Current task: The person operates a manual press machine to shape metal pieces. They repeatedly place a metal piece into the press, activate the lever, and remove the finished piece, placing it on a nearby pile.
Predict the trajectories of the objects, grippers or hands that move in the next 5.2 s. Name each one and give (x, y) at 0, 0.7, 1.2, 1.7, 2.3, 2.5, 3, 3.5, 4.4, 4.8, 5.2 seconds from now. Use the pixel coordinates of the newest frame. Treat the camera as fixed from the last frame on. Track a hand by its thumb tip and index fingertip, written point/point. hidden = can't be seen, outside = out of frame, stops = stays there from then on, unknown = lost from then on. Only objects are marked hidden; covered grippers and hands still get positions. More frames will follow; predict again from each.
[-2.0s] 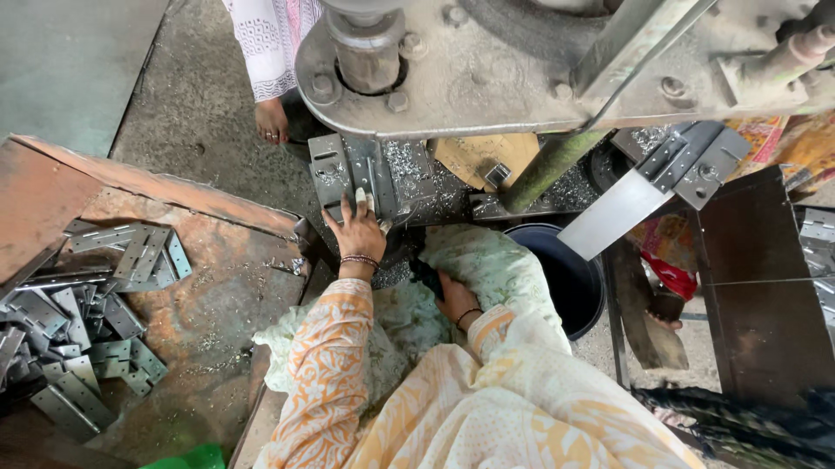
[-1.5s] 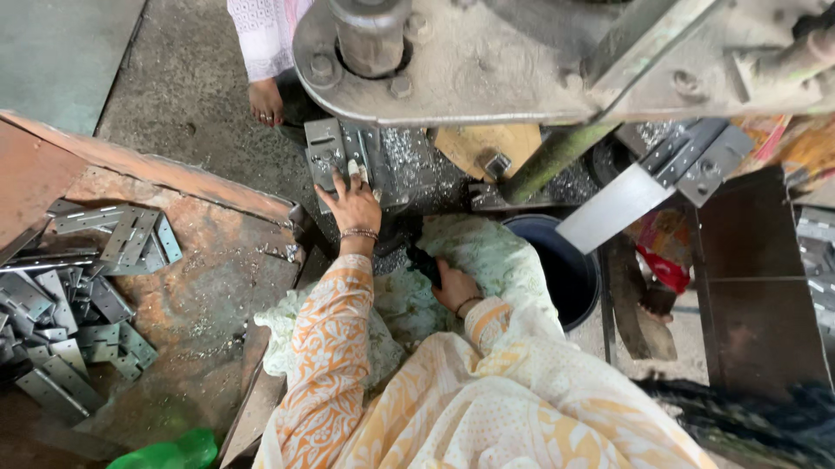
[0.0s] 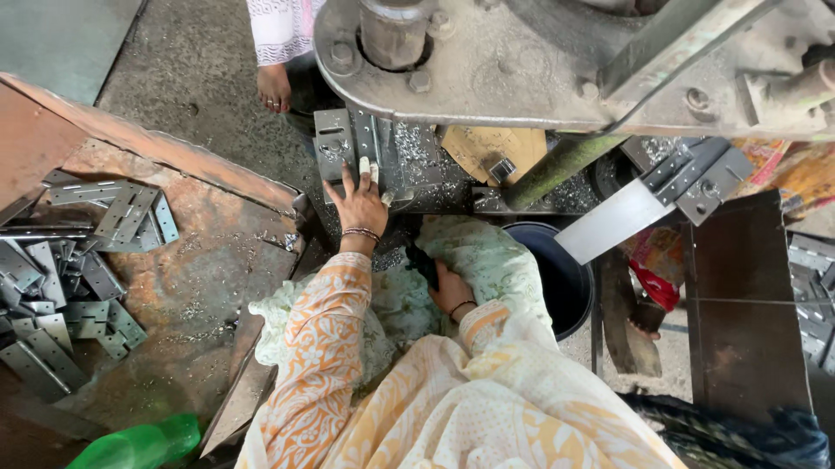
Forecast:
steel hinge: (374, 147) (373, 133) (373, 142) (373, 142) (373, 142) (373, 142) (373, 142) (375, 132) (381, 127) hidden hidden
steel hinge: (121, 330) (121, 330) (121, 330) (134, 340) (135, 340) (204, 317) (356, 195) (382, 176) (389, 163) (382, 161) (378, 151)
left hand: (384, 200)/(370, 174) (378, 184)/(362, 155) (222, 270)/(205, 263) (134, 344)/(118, 349) (146, 364)/(129, 360) (169, 344)/(143, 341) (324, 207)/(308, 192) (390, 223)/(390, 202) (389, 210)/(393, 196) (381, 199)/(371, 192) (381, 192)/(371, 191)
right hand: (431, 285)/(436, 257) (426, 291)/(432, 262) (425, 297)/(433, 276) (432, 298)/(441, 276) (436, 295)/(443, 272) (435, 292)/(441, 270) stops

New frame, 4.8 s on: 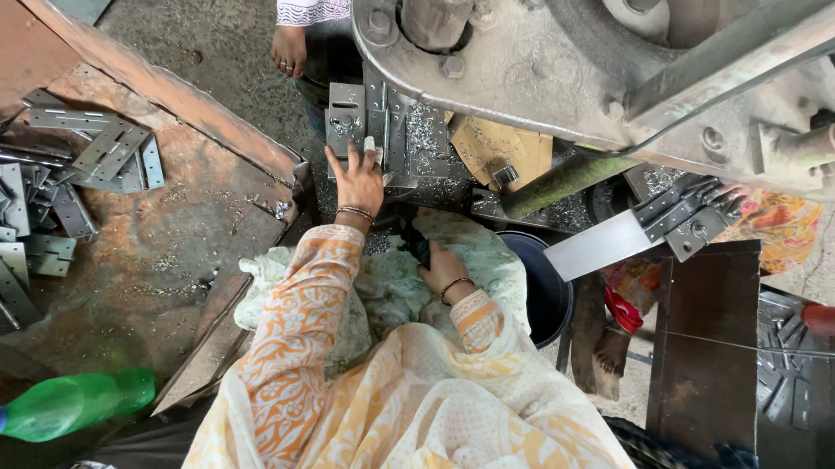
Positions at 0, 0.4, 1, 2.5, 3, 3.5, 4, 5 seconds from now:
black wrapped lever handle: (416, 245) (416, 248) (414, 257) (415, 256) (413, 253) (417, 245) (418, 240) (407, 214)
steel hinge: (386, 135) (383, 125) (385, 127) (387, 118) (389, 108) (391, 161) (401, 181) (394, 146)
left hand: (381, 172)/(372, 164) (382, 166)/(372, 164) (389, 167)/(378, 165) (384, 151)/(375, 131) (378, 152)/(372, 131) (382, 198)/(378, 191) (373, 190)/(377, 175) (388, 193)/(384, 163)
right hand: (420, 267)/(431, 247) (419, 272)/(430, 248) (417, 277)/(430, 249) (418, 276)/(428, 255) (417, 277)/(427, 248) (422, 268)/(432, 250) (417, 255)/(432, 234) (411, 221)/(412, 192)

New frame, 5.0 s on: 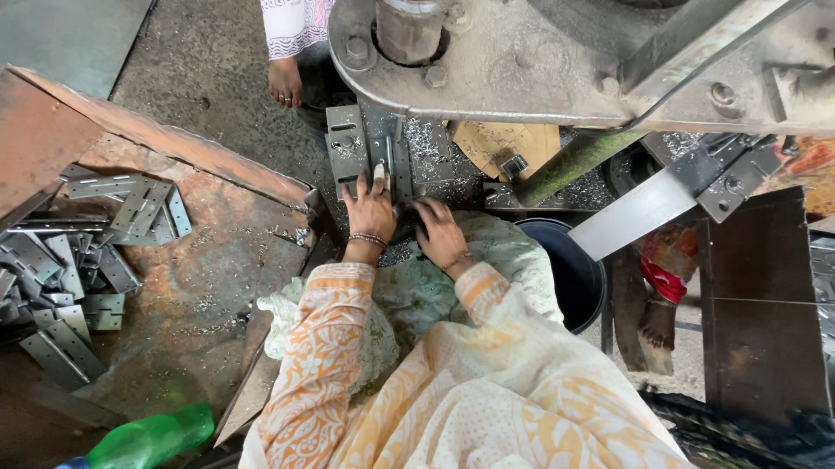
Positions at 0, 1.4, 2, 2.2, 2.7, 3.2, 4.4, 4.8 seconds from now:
black wrapped lever handle: (415, 224) (427, 256) (430, 259) (429, 255) (429, 264) (429, 251) (430, 261) (435, 262)
steel hinge: (389, 162) (378, 144) (381, 135) (380, 127) (383, 137) (378, 129) stops
steel hinge: (103, 311) (103, 311) (103, 311) (103, 311) (103, 311) (103, 311) (103, 311) (100, 329)
left hand: (393, 206)/(385, 178) (389, 188)/(373, 174) (382, 172)/(376, 161) (380, 178)/(376, 165) (385, 187)/(378, 175) (384, 178)/(370, 162) (203, 302)/(186, 300) (95, 332)/(72, 354)
right hand: (420, 230)/(416, 202) (437, 280)/(441, 247) (435, 280)/(440, 254) (436, 275)/(440, 249) (433, 278)/(438, 250) (437, 274)/(443, 251) (437, 285)/(442, 257) (440, 286)/(447, 261)

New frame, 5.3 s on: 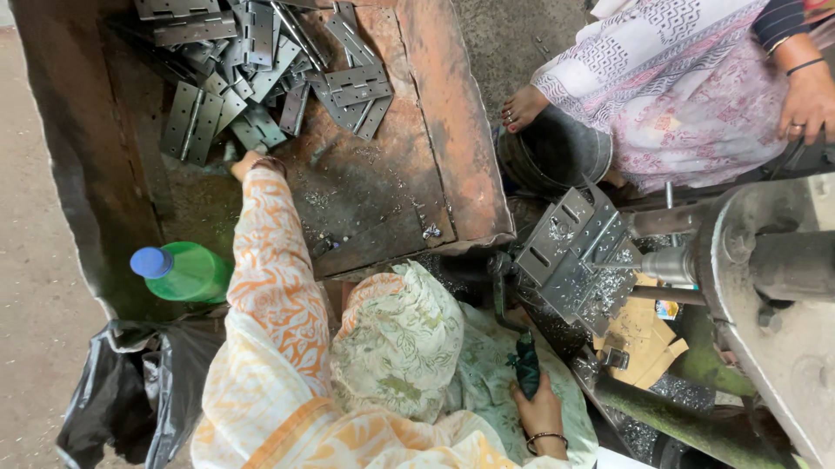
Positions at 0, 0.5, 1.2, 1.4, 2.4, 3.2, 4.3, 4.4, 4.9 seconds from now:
black wrapped lever handle: (526, 365) (520, 363) (539, 357) (541, 361) (524, 359) (540, 359) (508, 353) stops
steel hinge: (257, 128) (324, 208) (580, 292) (580, 271) (580, 262) (585, 251) (585, 250) (583, 254) (586, 243)
left hand: (264, 141)/(239, 137) (319, 218)/(313, 198) (562, 337)/(588, 341) (558, 315)/(584, 304) (560, 295)/(571, 286) (569, 287)/(551, 277) (564, 289)/(564, 270) (563, 288)/(561, 272) (574, 273)/(573, 257)
right hand: (513, 386)/(536, 371) (506, 384)/(526, 371) (524, 377)/(541, 366) (524, 379)/(542, 368) (509, 377)/(532, 361) (525, 378)/(544, 365) (492, 373)/(516, 358) stops

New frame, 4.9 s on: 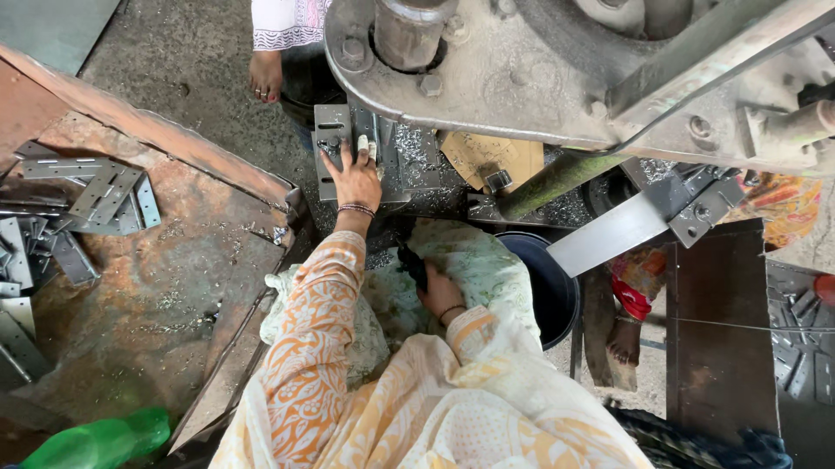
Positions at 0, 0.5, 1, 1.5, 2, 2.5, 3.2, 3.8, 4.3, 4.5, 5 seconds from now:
black wrapped lever handle: (414, 267) (417, 260) (413, 269) (415, 257) (420, 255) (423, 235) (404, 236) (416, 264) (417, 261) (417, 264) (417, 255)
steel hinge: (376, 138) (380, 132) (377, 139) (373, 134) (382, 177) (388, 184) (385, 174) (382, 160) (379, 157) (375, 152) (376, 147)
left hand: (378, 171)/(369, 159) (382, 181)/(373, 170) (371, 162)/(364, 146) (378, 172)/(367, 155) (379, 218)/(376, 200) (358, 195)/(360, 184) (384, 207)/(376, 177) (377, 200)/(377, 188) (381, 197)/(369, 179) (377, 185)/(369, 177) (372, 184)/(369, 181)
right hand: (417, 286)/(425, 260) (422, 281)/(429, 256) (414, 283)/(422, 255) (425, 280)/(432, 258) (426, 277)/(433, 257) (417, 241)/(429, 222) (404, 219)/(398, 198) (421, 287)/(430, 254) (424, 284)/(430, 254) (424, 286)/(429, 255) (426, 278)/(430, 254)

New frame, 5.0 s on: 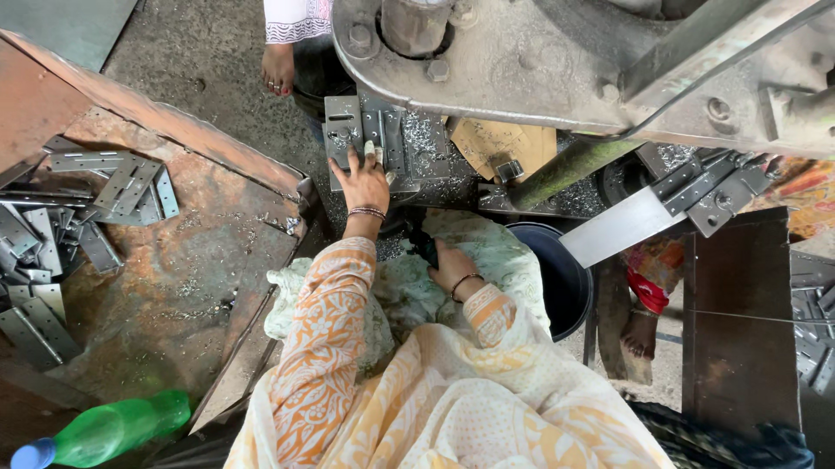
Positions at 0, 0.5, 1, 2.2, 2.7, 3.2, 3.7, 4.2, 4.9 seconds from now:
steel hinge: (382, 139) (383, 134) (384, 129) stops
steel hinge: (99, 248) (99, 248) (99, 248) (99, 248) (99, 248) (99, 248) (99, 248) (94, 266) (155, 267)
left hand: (379, 177)/(376, 173) (382, 178)/(376, 162) (380, 167)/(376, 155) (389, 173)/(374, 160) (380, 165)/(368, 149) (288, 186)/(273, 169) (133, 299)/(116, 306) (110, 279)/(91, 279) (166, 289)/(157, 293)

